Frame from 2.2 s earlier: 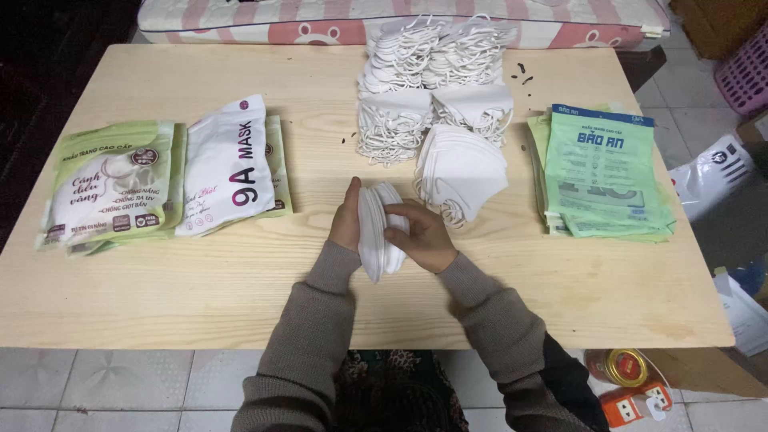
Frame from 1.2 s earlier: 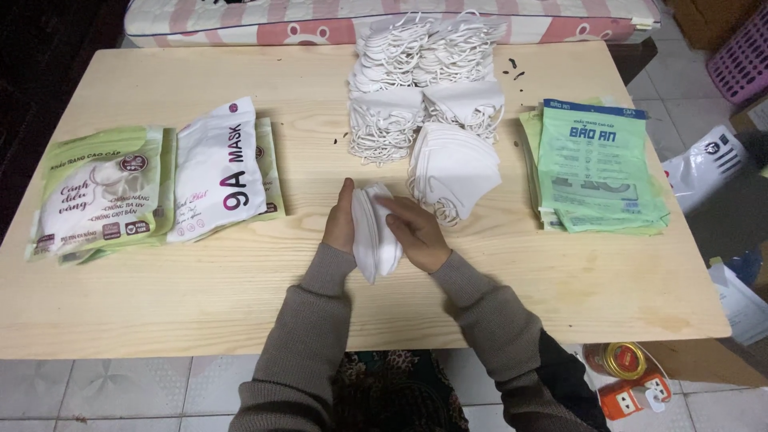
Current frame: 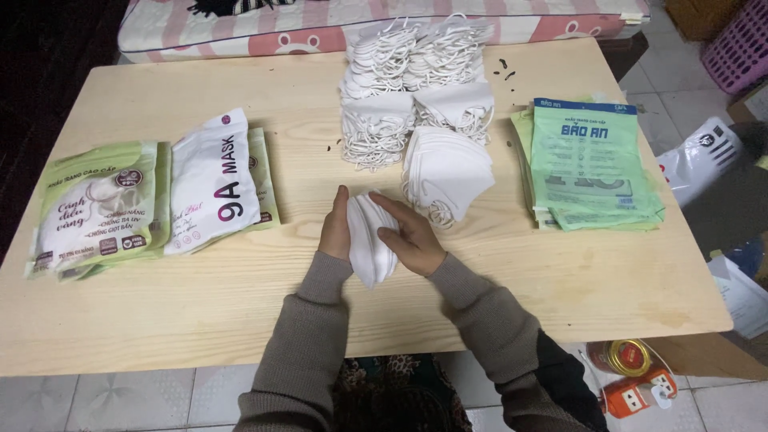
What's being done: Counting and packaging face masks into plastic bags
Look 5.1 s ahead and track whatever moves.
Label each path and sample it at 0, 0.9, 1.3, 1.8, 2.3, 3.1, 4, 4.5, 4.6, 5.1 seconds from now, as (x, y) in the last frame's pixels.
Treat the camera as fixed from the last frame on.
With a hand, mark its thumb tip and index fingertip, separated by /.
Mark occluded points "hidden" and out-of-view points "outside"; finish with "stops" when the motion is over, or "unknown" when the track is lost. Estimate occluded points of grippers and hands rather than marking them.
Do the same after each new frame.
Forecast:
stack of white face masks: (371, 238) (372, 235) (406, 171) (377, 194) (377, 204) (303, 173) (326, 178) (331, 178) (329, 176) (264, 263)
green Bao An plastic bag: (590, 163) (590, 163) (590, 163) (590, 163) (590, 163) (590, 163) (581, 162) (577, 165) (548, 191) (369, 301)
white face mask: hidden hidden (383, 243) (383, 243) (383, 243) (400, 242) (454, 175) stops
left hand: (345, 190)/(364, 198) (346, 183)/(352, 194) (335, 189)/(324, 179) (386, 210)/(373, 188) (372, 223)/(369, 200) (329, 182)/(322, 171) (350, 190)/(344, 176) (351, 190)/(343, 175) (348, 190)/(344, 181) (291, 281)/(264, 250)
right hand: (380, 227)/(373, 196) (380, 229)/(384, 184) (416, 195)/(424, 175) (394, 211)/(405, 182) (398, 223)/(399, 173) (414, 225)/(410, 208) (547, 214)/(562, 180) (551, 195)/(548, 180) (522, 202)/(517, 185) (335, 276)/(333, 235)

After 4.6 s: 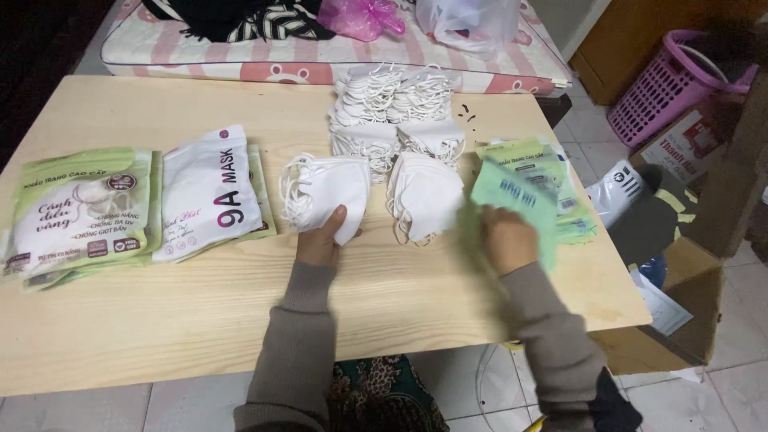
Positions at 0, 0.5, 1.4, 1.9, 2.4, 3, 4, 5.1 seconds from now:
stack of white face masks: (326, 193) (271, 268) (475, 263) (476, 265) (455, 275) (396, 292) (394, 308) hidden
green Bao An plastic bag: (516, 210) (380, 296) (373, 286) (327, 300) (314, 299) (335, 301) (345, 307) (396, 308)
left hand: (346, 205)/(338, 199) (300, 284)/(268, 258) (383, 362)/(368, 303) (379, 306)/(358, 273) (350, 294)/(345, 278) (357, 297)/(357, 282) (377, 303)/(380, 274) (373, 315)/(345, 283)
right hand: (490, 222)/(485, 209) (333, 284)/(330, 247) (481, 277)/(478, 257) (476, 274)/(483, 253) (455, 284)/(457, 259) (410, 306)/(404, 288) (394, 304)/(385, 292) (396, 306)/(386, 286)

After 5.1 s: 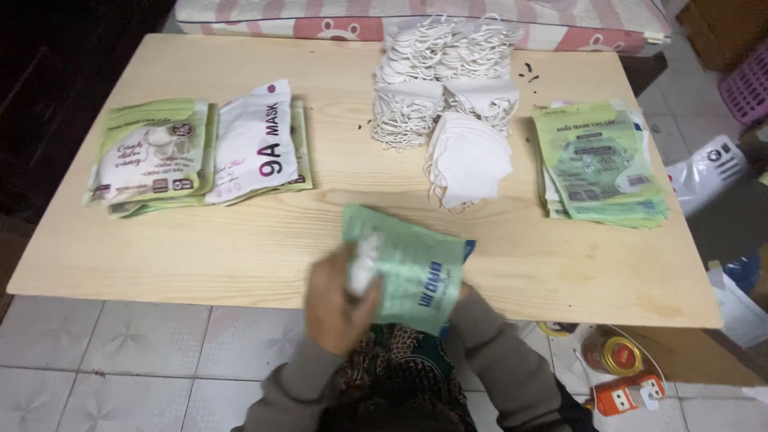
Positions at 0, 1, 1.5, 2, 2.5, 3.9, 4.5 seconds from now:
green Bao An plastic bag: (404, 271) (381, 261) (384, 263) (395, 247) (396, 266) (243, 149) (243, 149)
white face mask: (473, 166) (473, 166) (473, 166) (473, 166) (473, 166) (473, 166) (455, 175)
left hand: (382, 276)/(358, 242) (400, 309)/(400, 281) (398, 301)/(397, 278) (369, 290)/(368, 258) (376, 270)/(377, 256) (341, 212)/(336, 198) (387, 168)/(394, 161)
right hand: (415, 273)/(407, 252) (374, 268)/(361, 251) (393, 259)/(384, 239) (476, 261)/(473, 236) (386, 262)/(398, 225) (458, 210)/(461, 195) (469, 160)/(471, 156)

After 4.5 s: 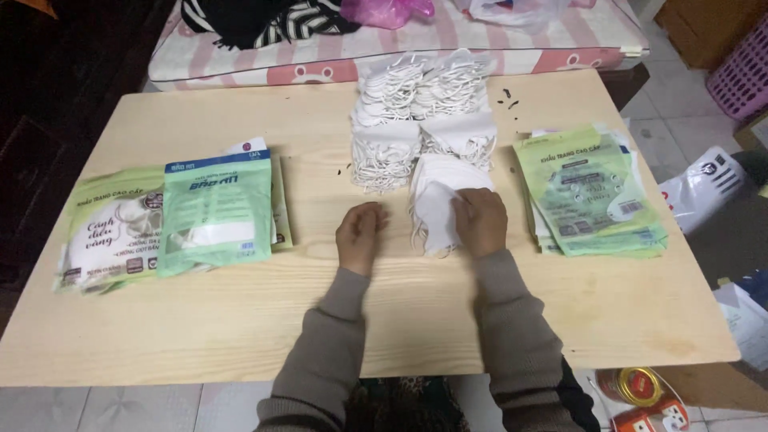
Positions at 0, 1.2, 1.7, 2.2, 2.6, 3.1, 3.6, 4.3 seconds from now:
white face mask: (442, 214) (414, 242) (411, 246) (405, 242) (392, 250) hidden hidden hidden
white face mask: hidden hidden hidden (459, 224) (417, 250) (412, 250) stops
left hand: (370, 212)/(377, 204) (387, 223)/(391, 210) (385, 222)/(392, 215) (380, 219)/(387, 212) (387, 219)/(396, 211) (393, 222)/(401, 215) (384, 223)/(390, 218) (385, 222)/(392, 220)
right hand: (454, 198)/(456, 192) (450, 207)/(473, 181) (451, 212)/(472, 187) (450, 212)/(456, 196) (415, 225)/(418, 230) (411, 224)/(416, 233) (457, 205)/(472, 183) (453, 205)/(461, 181)

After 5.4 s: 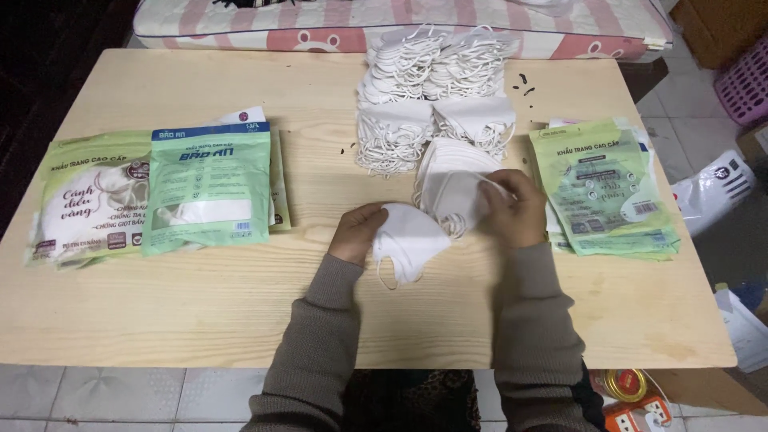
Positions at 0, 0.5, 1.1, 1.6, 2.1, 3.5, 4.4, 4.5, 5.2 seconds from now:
white face mask: (462, 202) (457, 256) (416, 244) (421, 240) (415, 244) hidden hidden hidden hidden
white face mask: hidden hidden hidden hidden hidden hidden (467, 187) (454, 214) (417, 232)
right hand: (481, 185)/(487, 177) (473, 225)/(477, 212) (426, 217)/(427, 208) (438, 213)/(440, 204) (419, 221)/(422, 211) (418, 219)/(421, 213) (494, 176)/(504, 171) (467, 190)/(476, 178) (448, 195)/(452, 188)

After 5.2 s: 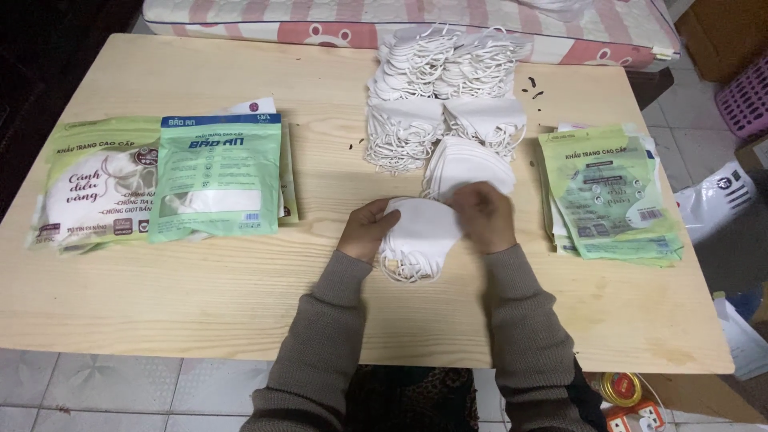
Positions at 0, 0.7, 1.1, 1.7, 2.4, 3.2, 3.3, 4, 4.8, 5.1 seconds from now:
white face mask: hidden (471, 192) (428, 224) (419, 237) hidden hidden hidden hidden hidden hidden
white face mask: hidden hidden hidden (469, 178) (439, 215) (422, 233) (421, 233) (410, 240) hidden hidden
white face mask: hidden hidden hidden hidden hidden (468, 174) (467, 174) (466, 198) (421, 226) (422, 232)
right hand: (454, 197)/(459, 190) (495, 180)/(501, 177) (443, 203)/(450, 201) (486, 189)/(508, 163) (463, 198)/(465, 194) (483, 185)/(498, 167) (482, 191)/(504, 166) (493, 180)/(499, 174) (471, 187)/(473, 183) (479, 191)/(498, 173)

